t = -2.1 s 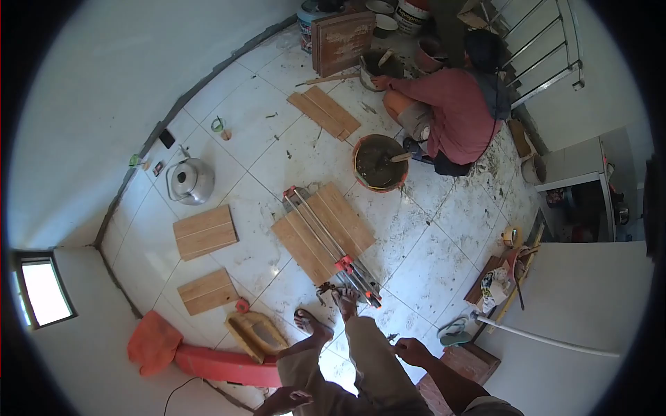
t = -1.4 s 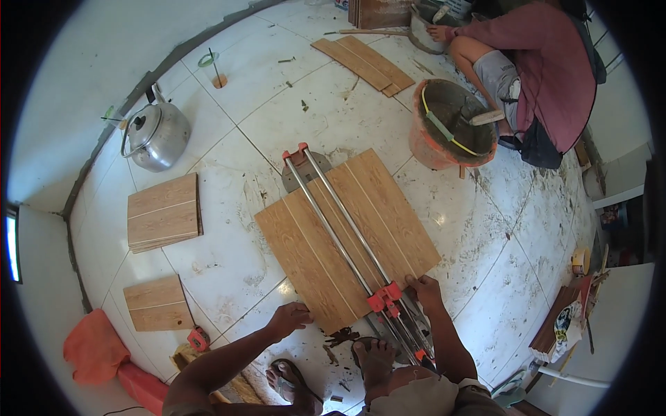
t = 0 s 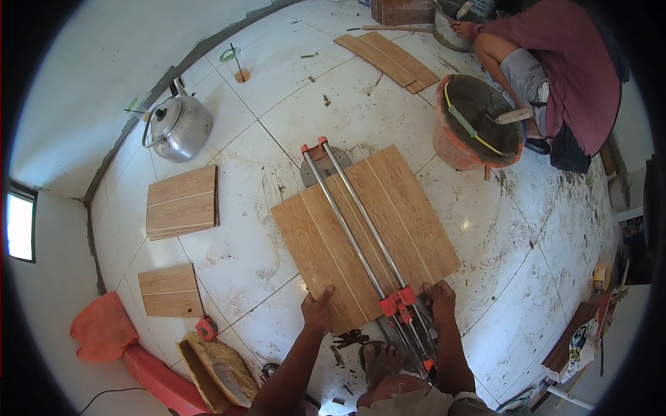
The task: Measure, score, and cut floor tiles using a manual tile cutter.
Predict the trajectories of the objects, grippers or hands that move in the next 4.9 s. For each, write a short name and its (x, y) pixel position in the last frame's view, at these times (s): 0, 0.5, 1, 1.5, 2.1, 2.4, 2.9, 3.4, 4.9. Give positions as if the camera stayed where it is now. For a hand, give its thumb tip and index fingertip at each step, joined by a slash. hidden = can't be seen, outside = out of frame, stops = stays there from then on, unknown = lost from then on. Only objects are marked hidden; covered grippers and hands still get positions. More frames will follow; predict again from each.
left hand: (331, 287)/(327, 285) (330, 286)/(326, 283) (330, 286)/(326, 284) (329, 286)/(325, 279) (335, 286)/(333, 283) (331, 287)/(328, 281) (334, 283)/(330, 276) (319, 274)/(327, 277) (318, 263)/(330, 271)
right hand: (425, 285)/(431, 291) (424, 285)/(429, 290) (423, 284)/(429, 290) (421, 283)/(426, 290) (433, 284)/(435, 291) (465, 274)/(488, 261) (566, 239)/(609, 213) unknown

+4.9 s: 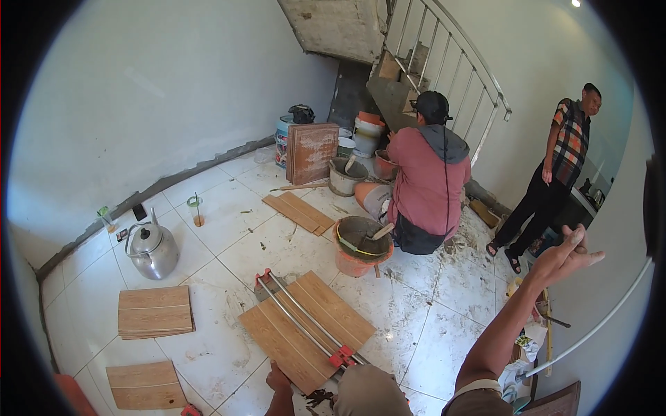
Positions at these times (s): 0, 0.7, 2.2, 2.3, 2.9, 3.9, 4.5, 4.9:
left hand: (272, 361)/(282, 367) (268, 360)/(282, 365) (260, 364)/(275, 369) (262, 364)/(276, 369) (273, 366)/(281, 372) (296, 372)/(294, 374) stops
right hand: (579, 228)/(596, 248) (358, 159)/(384, 123) (537, 296)/(553, 253) (534, 249)/(540, 220) (379, 331)/(379, 336) (356, 348)/(362, 354) stops

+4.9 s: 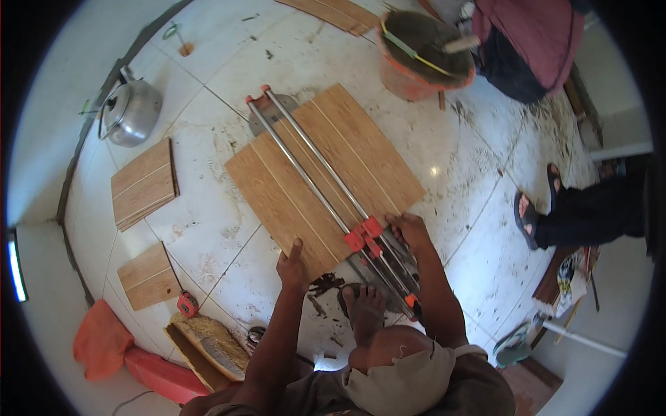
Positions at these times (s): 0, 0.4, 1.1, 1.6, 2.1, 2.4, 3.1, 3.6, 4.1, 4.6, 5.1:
tile cutter's red sliding carriage with handle: (367, 239) (367, 239) (367, 240) (386, 263) (383, 263) (383, 263) (383, 263) (383, 263) (383, 263) (371, 247) (369, 238)
right hand: (388, 216)/(394, 227) (388, 217)/(394, 228) (405, 294)/(416, 298) (415, 310)/(422, 308) (400, 225)/(402, 236) (391, 222)/(395, 232) (390, 223)/(396, 234) (390, 222)/(395, 234) (424, 276)/(427, 276) (420, 307)/(418, 310) (417, 302)/(417, 303)

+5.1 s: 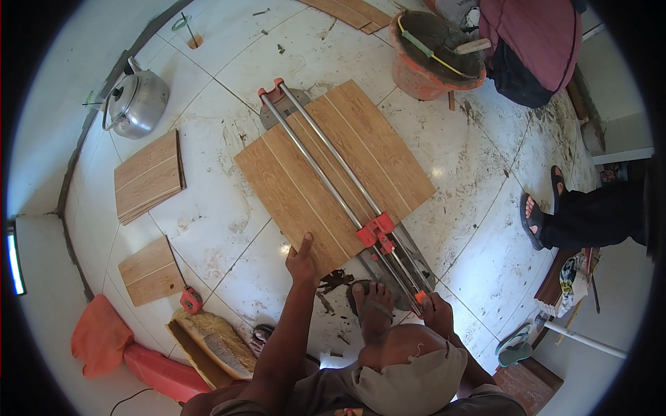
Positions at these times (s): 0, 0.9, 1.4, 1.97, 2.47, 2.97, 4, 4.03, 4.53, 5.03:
tile cutter's red sliding carriage with handle: (379, 234) (380, 239) (301, 130) (282, 100) (280, 100) (280, 100) (346, 192) (360, 204) (397, 262) (397, 262)
right hand: (425, 298)/(424, 300) (426, 302)/(424, 301) (356, 192)/(361, 198) (322, 148)/(330, 158) (305, 147)/(327, 151) (325, 164)/(331, 167) (401, 268)/(417, 266) (412, 283)/(425, 281) (439, 230)/(444, 233) (404, 141)/(414, 154)

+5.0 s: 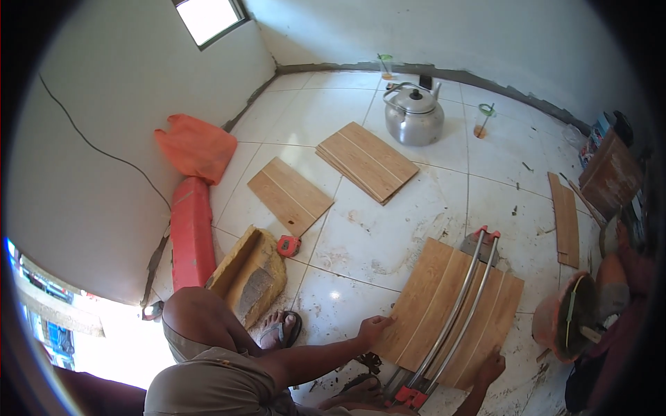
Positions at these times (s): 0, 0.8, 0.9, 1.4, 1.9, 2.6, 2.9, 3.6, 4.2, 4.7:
wood-look floor tile: (450, 315) (417, 308) (417, 308) (417, 308) (417, 308) (417, 308) (417, 308) (417, 308) (419, 305) (320, 207)
wood-look half tile: hidden (511, 364) (506, 344) (395, 205) (378, 180) (365, 158) (356, 152) (367, 156) stops
left hand: (395, 317)/(392, 324) (347, 303)/(346, 289) (374, 312)/(374, 298) (389, 233)/(396, 235) (378, 205)/(384, 207) (359, 198)/(359, 202) (358, 178)/(347, 174) (376, 298)/(377, 292) (400, 303)/(394, 312) (310, 222)/(314, 235)
right hand: (499, 346)/(491, 359) (531, 395)/(523, 406) (537, 373)/(525, 388) (448, 223)/(454, 237) (431, 201)/(446, 200) (407, 199)/(411, 199) (401, 196)/(413, 203) (430, 308)/(440, 301) (465, 369)/(468, 365) (478, 371)/(479, 369)

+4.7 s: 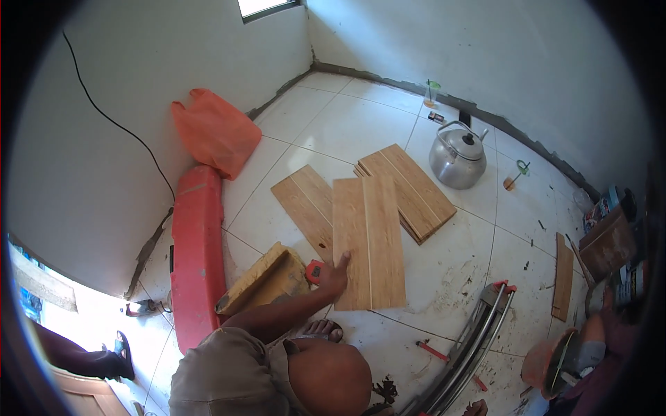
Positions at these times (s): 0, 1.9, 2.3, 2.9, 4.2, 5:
wood-look floor tile: (368, 242) (420, 200) stops
left hand: (349, 252)/(345, 263) (367, 247)/(356, 245) (418, 281)/(412, 275) (506, 304)/(509, 302) (498, 306)/(499, 300) (466, 347)/(431, 362)
right hand: (481, 402)/(480, 400) (470, 395)/(476, 394) outside unknown

